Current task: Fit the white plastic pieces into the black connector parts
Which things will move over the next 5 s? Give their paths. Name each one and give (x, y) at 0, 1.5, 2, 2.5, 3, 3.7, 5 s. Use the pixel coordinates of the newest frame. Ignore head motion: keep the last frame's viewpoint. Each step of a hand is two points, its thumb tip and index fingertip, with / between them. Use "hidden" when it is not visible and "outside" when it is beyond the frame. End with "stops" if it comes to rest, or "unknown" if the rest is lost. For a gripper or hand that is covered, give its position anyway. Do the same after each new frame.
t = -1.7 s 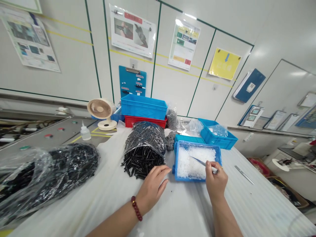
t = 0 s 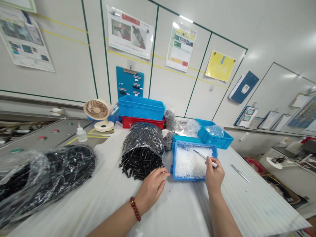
tapered metal rod tool: (205, 158) (204, 157) (200, 156) (181, 174) (176, 178) (172, 178) (201, 158)
left hand: (163, 179)/(172, 174) (163, 177)/(169, 171) (164, 175)/(167, 168) (166, 179)/(164, 179) (167, 181)/(163, 183) (169, 184)/(170, 174) (162, 180)/(171, 173)
right hand: (209, 157)/(206, 161) (209, 156)/(206, 159) (206, 157)/(205, 159) (187, 168)/(189, 171) (176, 180)/(179, 170) (174, 180)/(169, 173) (208, 159)/(205, 163)

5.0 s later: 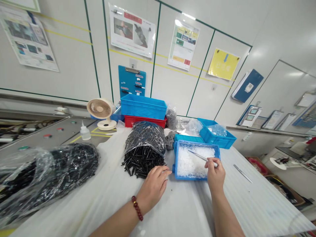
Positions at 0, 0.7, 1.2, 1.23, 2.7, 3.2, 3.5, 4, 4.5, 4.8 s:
tapered metal rod tool: (203, 158) (204, 157) (200, 157) (200, 157) (179, 178) (173, 182) (202, 156) (200, 156) (198, 156) (200, 156)
left hand: (165, 179)/(173, 173) (164, 179)/(173, 173) (163, 180)/(173, 176) (163, 180)/(173, 176) (170, 181)/(167, 182) (172, 183)/(173, 179) (166, 177)/(170, 167) (164, 176)/(171, 169) stops
right hand: (210, 159)/(207, 162) (210, 156)/(207, 158) (206, 157)/(203, 160) (206, 157)/(203, 160) (179, 181)/(180, 169) (175, 180)/(169, 172) (214, 160)/(208, 160) (206, 158)/(203, 159) (202, 158)/(199, 158) (205, 157)/(201, 158)

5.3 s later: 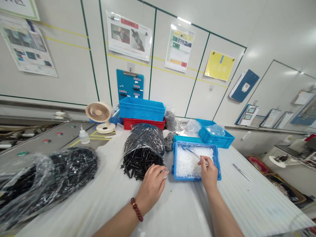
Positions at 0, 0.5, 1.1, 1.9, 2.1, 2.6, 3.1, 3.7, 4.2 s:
tapered metal rod tool: (197, 156) (196, 156) (189, 165) (170, 185) (172, 183) (201, 158) (208, 158) (208, 157) (203, 156)
left hand: (163, 177)/(170, 173) (164, 178)/(169, 172) (165, 175)/(166, 167) (172, 184)/(168, 188) (172, 184)/(171, 182) (164, 177)/(168, 167) (164, 177)/(169, 172) stops
right hand: (202, 157)/(199, 158) (203, 156)/(199, 158) (200, 160)/(197, 165) (172, 182)/(171, 186) (176, 178)/(175, 184) (211, 158)/(208, 163) (217, 158)/(214, 160) (213, 159)/(210, 158) (209, 159)/(205, 159)

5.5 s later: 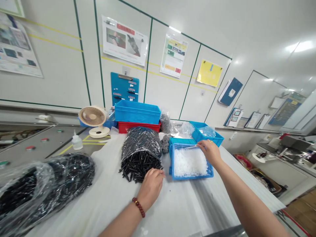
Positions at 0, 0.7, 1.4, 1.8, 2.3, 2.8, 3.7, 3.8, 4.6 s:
tapered metal rod tool: (195, 146) (208, 147) (208, 159) (212, 183) (216, 188) (215, 185) (205, 191) (205, 191) (193, 186)
left hand: (160, 178)/(166, 178) (160, 178)/(166, 178) (165, 183)/(166, 186) (165, 184)/(164, 189) (164, 183)/(164, 187) (164, 183)/(166, 186) (163, 183)/(166, 184) (163, 182)/(166, 183) (160, 178)/(165, 179)
right hand: (197, 144)/(197, 145) (212, 145)/(211, 147) (218, 156)/(217, 162) (224, 177)/(225, 186) (224, 182)/(226, 192) (223, 181)/(223, 189) (213, 185)/(216, 196) (213, 186)/(216, 197) (202, 180)/(206, 188)

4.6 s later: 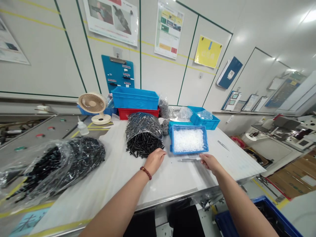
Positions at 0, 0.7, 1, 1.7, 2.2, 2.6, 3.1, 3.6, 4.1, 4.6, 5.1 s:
tapered metal rod tool: (192, 159) (207, 170) (199, 168) (182, 156) (180, 158) (182, 159) (184, 160) (177, 162) (178, 166) (199, 133) (205, 141)
left hand: (163, 154)/(167, 154) (160, 149)/(164, 149) (160, 149)/(164, 149) (167, 154)/(168, 150) (167, 156)/(169, 152) (170, 158)/(171, 156) (168, 158)/(170, 156) (172, 164)/(176, 155) (176, 167)/(173, 168) (168, 155)/(171, 147) (170, 157)/(174, 151)
right hand: (199, 153)/(203, 159) (214, 165)/(218, 173) (208, 164)/(212, 171) (191, 154)/(191, 159) (192, 156)/(190, 161) (193, 156)/(192, 161) (192, 159)/(191, 162) (185, 158)/(185, 165) (178, 162)/(178, 167) (207, 131)/(207, 138) (213, 136)/(212, 142)

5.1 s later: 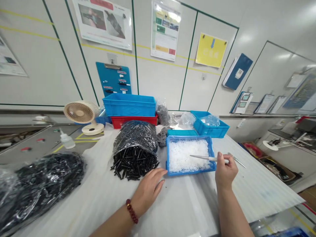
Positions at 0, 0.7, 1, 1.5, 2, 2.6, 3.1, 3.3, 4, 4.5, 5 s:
tapered metal rod tool: (209, 158) (205, 157) (210, 154) (225, 156) (219, 155) (200, 158) (175, 176) (169, 182) (209, 156) stops
left hand: (163, 180)/(168, 172) (161, 180)/(167, 173) (161, 180)/(167, 174) (161, 180)/(166, 175) (161, 180)/(166, 176) (161, 177)/(164, 170) (167, 181)/(161, 186) (168, 184)/(165, 186) (159, 176)/(164, 167) (158, 176)/(164, 170) (158, 177)/(165, 171)
right hand: (220, 152)/(219, 160) (211, 150)/(211, 158) (221, 149)/(219, 158) (238, 154)/(233, 159) (228, 151)/(225, 157) (212, 152)/(209, 158) (182, 168)/(183, 174) (172, 178)/(173, 181) (224, 152)/(221, 158) (223, 153)/(220, 158) (221, 152)/(218, 157)

